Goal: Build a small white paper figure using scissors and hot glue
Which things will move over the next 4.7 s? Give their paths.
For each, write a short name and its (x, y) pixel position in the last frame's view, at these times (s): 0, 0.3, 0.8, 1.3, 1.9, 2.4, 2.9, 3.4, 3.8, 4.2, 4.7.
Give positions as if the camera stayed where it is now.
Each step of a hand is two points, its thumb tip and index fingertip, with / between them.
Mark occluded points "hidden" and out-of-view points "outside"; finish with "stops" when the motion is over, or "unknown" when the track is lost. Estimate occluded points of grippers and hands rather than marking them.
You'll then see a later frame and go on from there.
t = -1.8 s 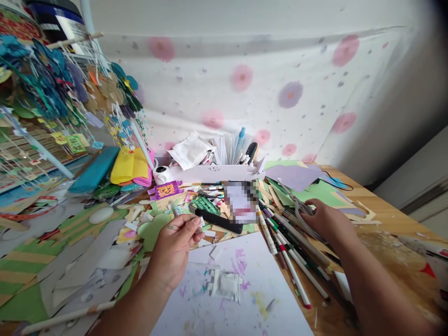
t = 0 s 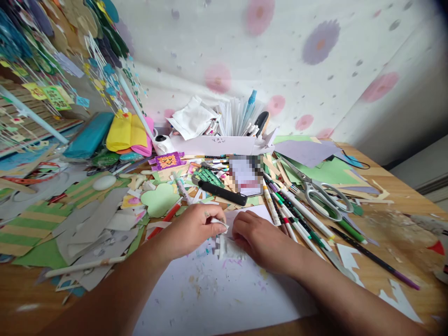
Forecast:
small white paper strip loop: (220, 223) (221, 224) (222, 228) (224, 233) (222, 235) (218, 216) (222, 215) hidden hidden hidden hidden
candy-shaped white paper figure: (228, 246) (229, 243) (229, 250) (229, 253) (233, 252) (235, 219) (235, 221) (231, 208) stops
left hand: (225, 226)/(223, 233) (228, 228)/(224, 232) (227, 236)/(223, 239) (228, 242)/(230, 243) (227, 242)/(225, 243) (228, 218)/(221, 225) (230, 222)/(229, 227) (229, 216)/(224, 226) (229, 217)/(224, 229) (229, 215)/(228, 226) (235, 219)/(232, 227)
right hand: (239, 238)/(237, 244) (243, 235)/(239, 241) (239, 242)/(237, 248) (236, 245)/(238, 246) (233, 242)/(232, 243) (235, 222)/(237, 199) (237, 217)/(237, 201) (237, 217)/(236, 220) (238, 217)/(236, 220) (238, 219)/(237, 212) (243, 218)/(239, 212)

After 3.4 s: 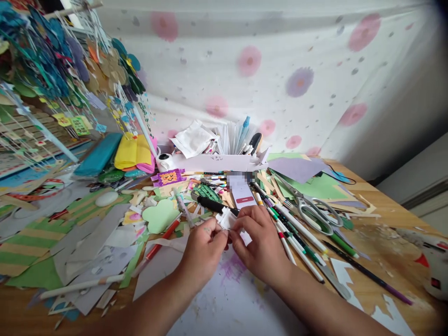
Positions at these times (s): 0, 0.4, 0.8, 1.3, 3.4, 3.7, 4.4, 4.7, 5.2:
candy-shaped white paper figure: (230, 223) (230, 223) (230, 224) (231, 223) (211, 209) stops
white hot glue gun: (433, 257) (433, 257) (433, 257) (433, 257) (331, 247) (264, 239) (258, 240) stops
left hand: (228, 231)/(223, 241) (228, 232)/(223, 243) (228, 230)/(227, 240) (233, 233)/(230, 242) (216, 216)/(213, 226) (213, 218)/(214, 226) (216, 220)/(215, 231) stops
right hand: (235, 232)/(234, 234) (236, 232)/(234, 234) (236, 233)/(235, 227) (240, 233)/(237, 227) (310, 256)/(302, 245) (257, 254)/(252, 250) (253, 250)/(259, 259) (257, 250)/(264, 262) (254, 252)/(256, 258)

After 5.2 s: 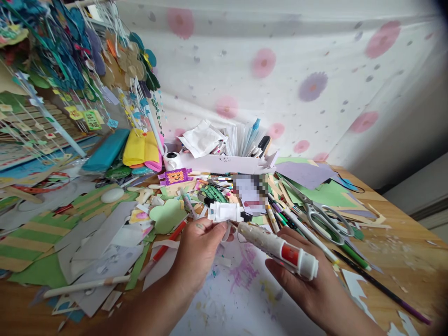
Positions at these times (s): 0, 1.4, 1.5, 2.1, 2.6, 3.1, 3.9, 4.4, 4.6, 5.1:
small white paper strip loop: (227, 231) (230, 237) (233, 236) (248, 253) (247, 252) (245, 250) (245, 252) (244, 253) (243, 254) (248, 259)
candy-shaped white paper figure: (225, 213) (232, 218) (233, 219) (251, 235) (250, 238) (248, 234) (246, 233) (245, 232) (244, 233) (247, 240)
white hot glue gun: (281, 251) (303, 232) (313, 221) (290, 213) (283, 215) (276, 213) (276, 213) (275, 213) (274, 213) (279, 216)
left hand: (227, 221)/(230, 236) (233, 227)/(235, 236) (235, 228)/(237, 236) (252, 245)/(252, 253) (246, 238)/(239, 250) (243, 232)/(238, 248) (246, 240)/(245, 243) (245, 239)/(239, 245) (247, 240)/(246, 244) (241, 229)/(237, 228)
right hand: (270, 259)/(273, 266) (281, 245)/(281, 242) (290, 230)/(283, 232) (259, 232)/(258, 210) (255, 234)/(255, 217) (247, 238)/(249, 203) (250, 243)/(251, 219) (248, 245)/(249, 224) (247, 246)/(246, 221) (252, 248)/(251, 222)

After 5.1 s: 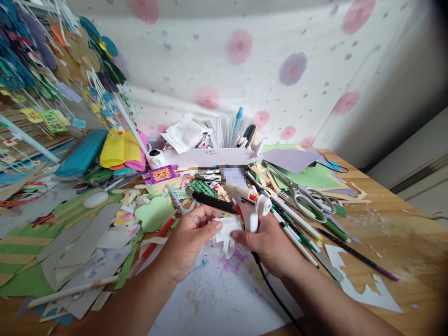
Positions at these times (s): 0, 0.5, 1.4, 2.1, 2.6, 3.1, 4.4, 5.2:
small white paper strip loop: (229, 246) (231, 247) (231, 249) (217, 213) (214, 221) (223, 219) (202, 233) (230, 243)
candy-shaped white paper figure: (228, 229) (230, 227) (228, 235) (223, 232) (218, 239) (228, 238) (210, 230) (234, 243)
white hot glue gun: (249, 203) (258, 202) (251, 209) (249, 206) (244, 208) (256, 202) (421, 211) (410, 223)
left hand: (222, 219)/(219, 219) (214, 217)/(220, 210) (222, 237)/(236, 237) (222, 218)/(218, 211) (214, 211)/(209, 203) (230, 236)/(222, 209) (204, 229)/(207, 223) (213, 243)/(235, 240)
right hand: (232, 236)/(232, 211) (239, 219)/(240, 211) (237, 220)/(236, 218) (229, 231)/(234, 214) (227, 238)/(230, 222) (238, 222)/(243, 221) (393, 230)/(397, 218) (403, 252)/(412, 262)

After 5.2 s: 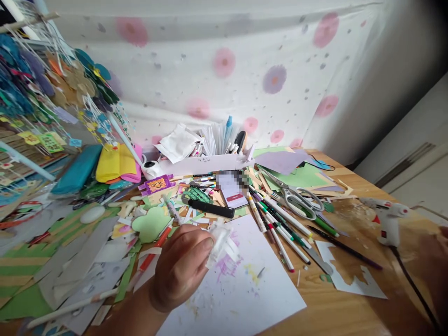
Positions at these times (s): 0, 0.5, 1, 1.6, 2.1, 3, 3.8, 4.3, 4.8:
small white paper strip loop: (219, 245) (228, 266) (224, 237) (221, 213) (222, 213) (225, 219) (221, 218) (222, 222) (213, 209)
candy-shaped white paper figure: (223, 245) (230, 239) (234, 248) (216, 225) (217, 226) (218, 234) (217, 231) (216, 233) (210, 222)
left hand: (206, 247)/(220, 241) (216, 256)/(236, 258) (222, 230)/(219, 234) (213, 221)/(210, 228) (212, 222)/(207, 229) (217, 233)/(207, 241) (210, 226)/(198, 234) (215, 235)/(204, 244) (205, 219)/(200, 223)
right hand: (380, 243)/(389, 251) (226, 236)/(232, 215) (234, 241)/(225, 216) (232, 220)/(235, 206) (241, 207)/(242, 200) (228, 228)/(228, 218) (251, 203)/(244, 203) (230, 225)/(225, 228) (248, 202)/(252, 218)

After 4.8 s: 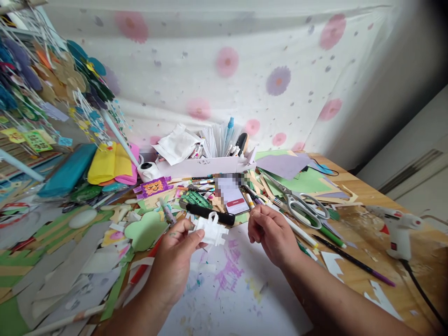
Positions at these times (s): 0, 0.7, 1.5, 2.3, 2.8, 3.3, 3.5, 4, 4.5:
small white paper strip loop: (213, 217) (210, 211) (218, 211) (212, 213) (211, 210) (206, 211) (211, 212) (219, 220) (213, 223)
candy-shaped white paper figure: (210, 231) (208, 225) (213, 224) (212, 225) (210, 222) (207, 222) (212, 225) (220, 232) (215, 237)
left hand: (204, 228)/(199, 233) (203, 224)/(195, 231) (210, 225)/(201, 226) (209, 229)/(206, 231) (204, 227)/(203, 229) (204, 226)/(204, 228) (208, 229)/(207, 236) (220, 238)/(219, 235) (213, 234)/(211, 237)
right hand: (251, 210)/(256, 227) (254, 220)/(256, 227) (417, 252)/(420, 250) unknown

